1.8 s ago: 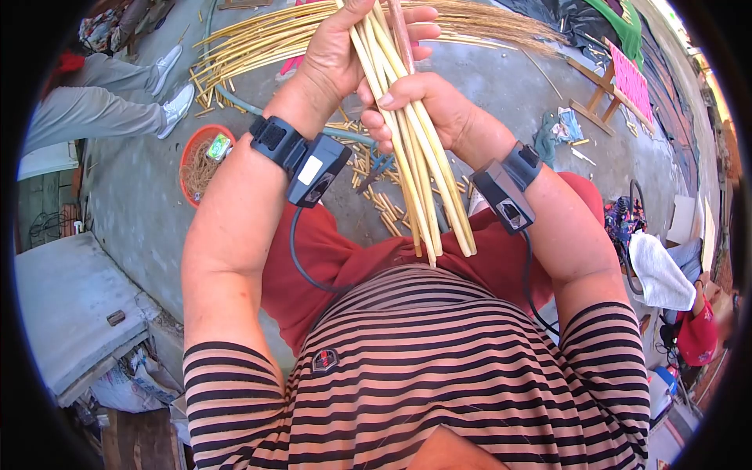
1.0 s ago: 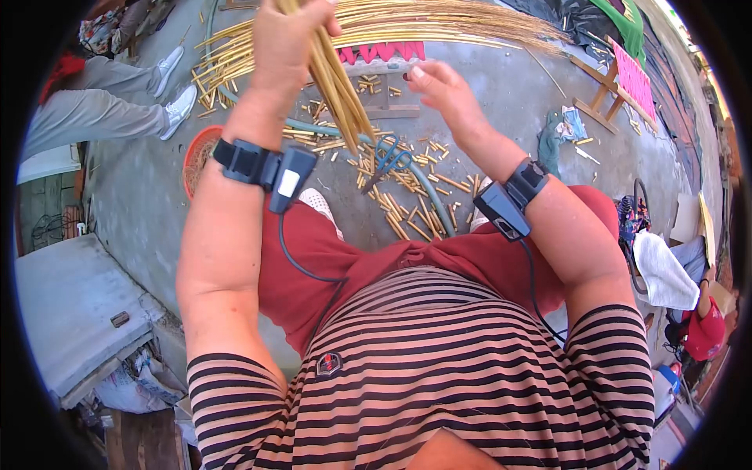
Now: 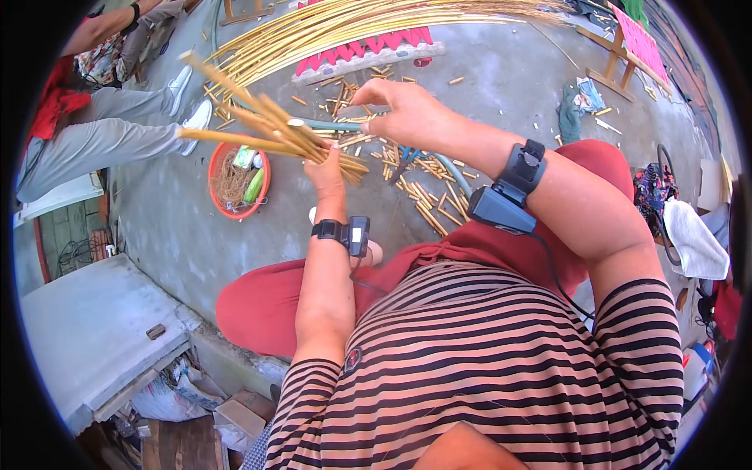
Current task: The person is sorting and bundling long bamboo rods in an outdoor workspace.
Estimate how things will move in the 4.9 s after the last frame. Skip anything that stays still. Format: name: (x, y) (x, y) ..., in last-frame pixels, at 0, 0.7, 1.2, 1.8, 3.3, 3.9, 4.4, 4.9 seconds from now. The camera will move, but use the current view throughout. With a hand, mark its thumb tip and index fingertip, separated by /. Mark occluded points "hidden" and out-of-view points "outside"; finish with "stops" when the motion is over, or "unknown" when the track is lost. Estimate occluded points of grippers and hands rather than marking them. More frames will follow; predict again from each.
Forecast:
bundle of cut bamboo rods: (294, 135) (224, 142) (303, 43) (304, 48) (273, 155) (284, 148) (287, 122) (305, 80)
left hand: (334, 144)/(326, 141) (236, 117)/(230, 117) (296, 4)/(294, 8) outside (306, 135)/(301, 138) (320, 137)/(317, 140) (236, 74)/(228, 79) (261, 23)/(257, 29)
right hand: (368, 126)/(360, 101) (367, 109)/(371, 94) (355, 144)/(352, 141) (376, 143)/(366, 134) (400, 153)/(394, 135) (406, 152)/(402, 139) (364, 136)/(366, 138) (368, 167)/(364, 160)

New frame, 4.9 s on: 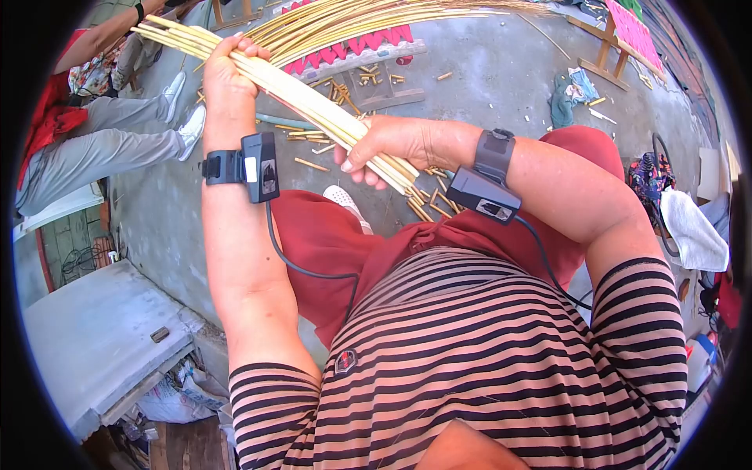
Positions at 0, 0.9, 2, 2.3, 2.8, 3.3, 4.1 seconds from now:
bundle of cut bamboo rods: (282, 88) (236, 63) (316, 29) (305, 28) outside outside (543, 17)
left hand: (240, 35)/(236, 41) (187, 31)/(222, 10) (338, 19)/(324, 20) (346, 30)/(332, 31) (170, 34)/outside (307, 53)/(305, 32) (328, 43)/(330, 42)
right hand: (344, 169)/(341, 162) (368, 181)/(370, 164) (343, 121)/(339, 107) (352, 135)/(351, 129) (367, 81)/(377, 69) outside outside

